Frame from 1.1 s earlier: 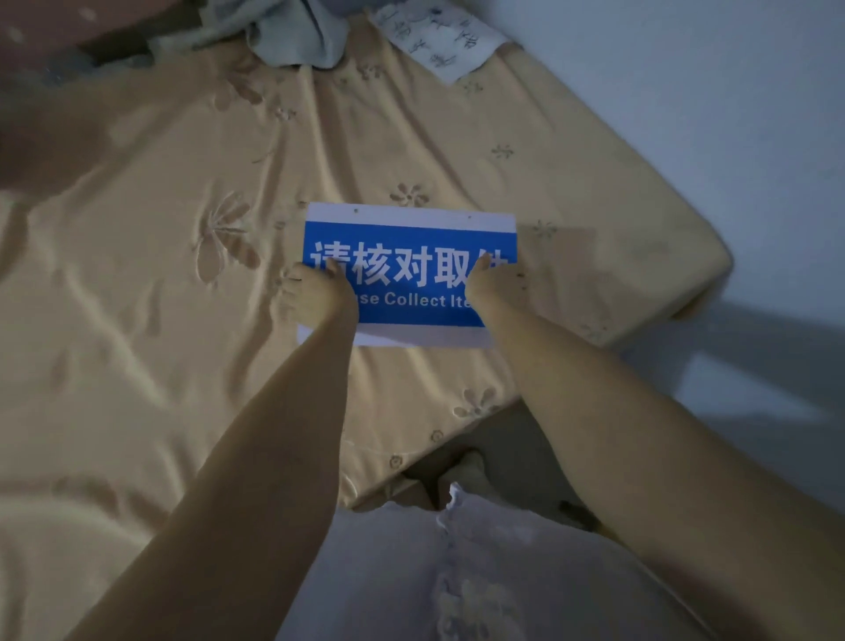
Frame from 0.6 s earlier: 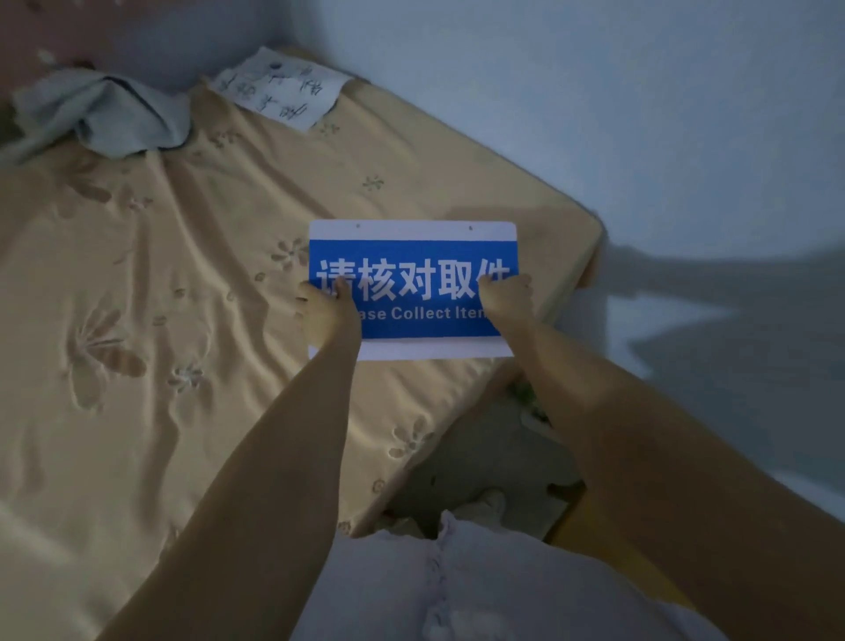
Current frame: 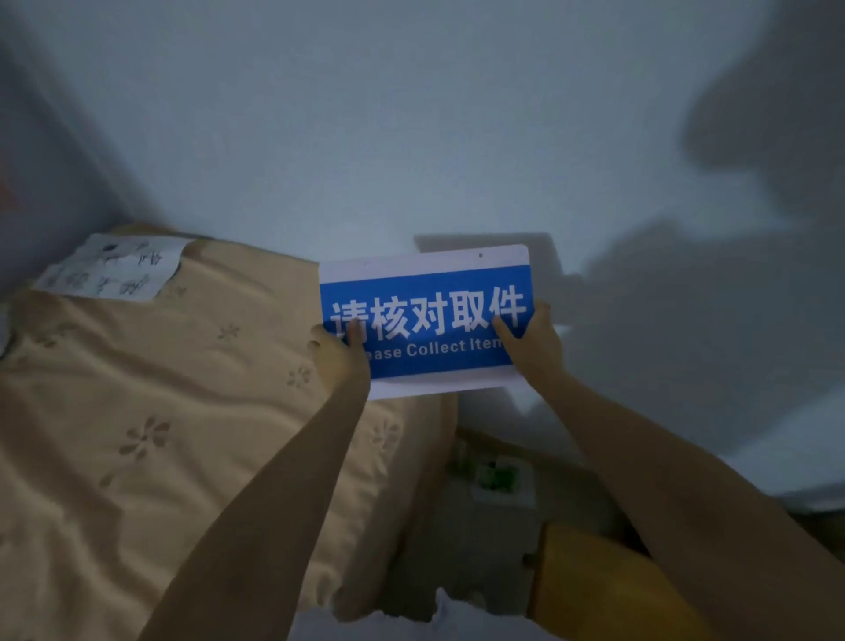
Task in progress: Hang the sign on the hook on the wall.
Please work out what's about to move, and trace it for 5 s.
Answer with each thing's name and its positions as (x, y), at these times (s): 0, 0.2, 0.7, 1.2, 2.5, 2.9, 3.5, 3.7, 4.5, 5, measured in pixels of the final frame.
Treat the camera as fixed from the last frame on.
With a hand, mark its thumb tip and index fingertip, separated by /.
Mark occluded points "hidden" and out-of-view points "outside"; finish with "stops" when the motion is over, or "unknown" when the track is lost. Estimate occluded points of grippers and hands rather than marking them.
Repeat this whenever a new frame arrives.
blue and white sign: (428, 321) (470, 278) (542, 136) outside outside outside outside outside outside outside
left hand: (349, 320)/(333, 328) (387, 273)/(372, 280) (446, 121)/(423, 136) outside outside outside outside outside outside outside
right hand: (495, 316)/(523, 309) (543, 281)/(577, 270) (641, 154)/(689, 140) outside outside outside outside outside outside outside

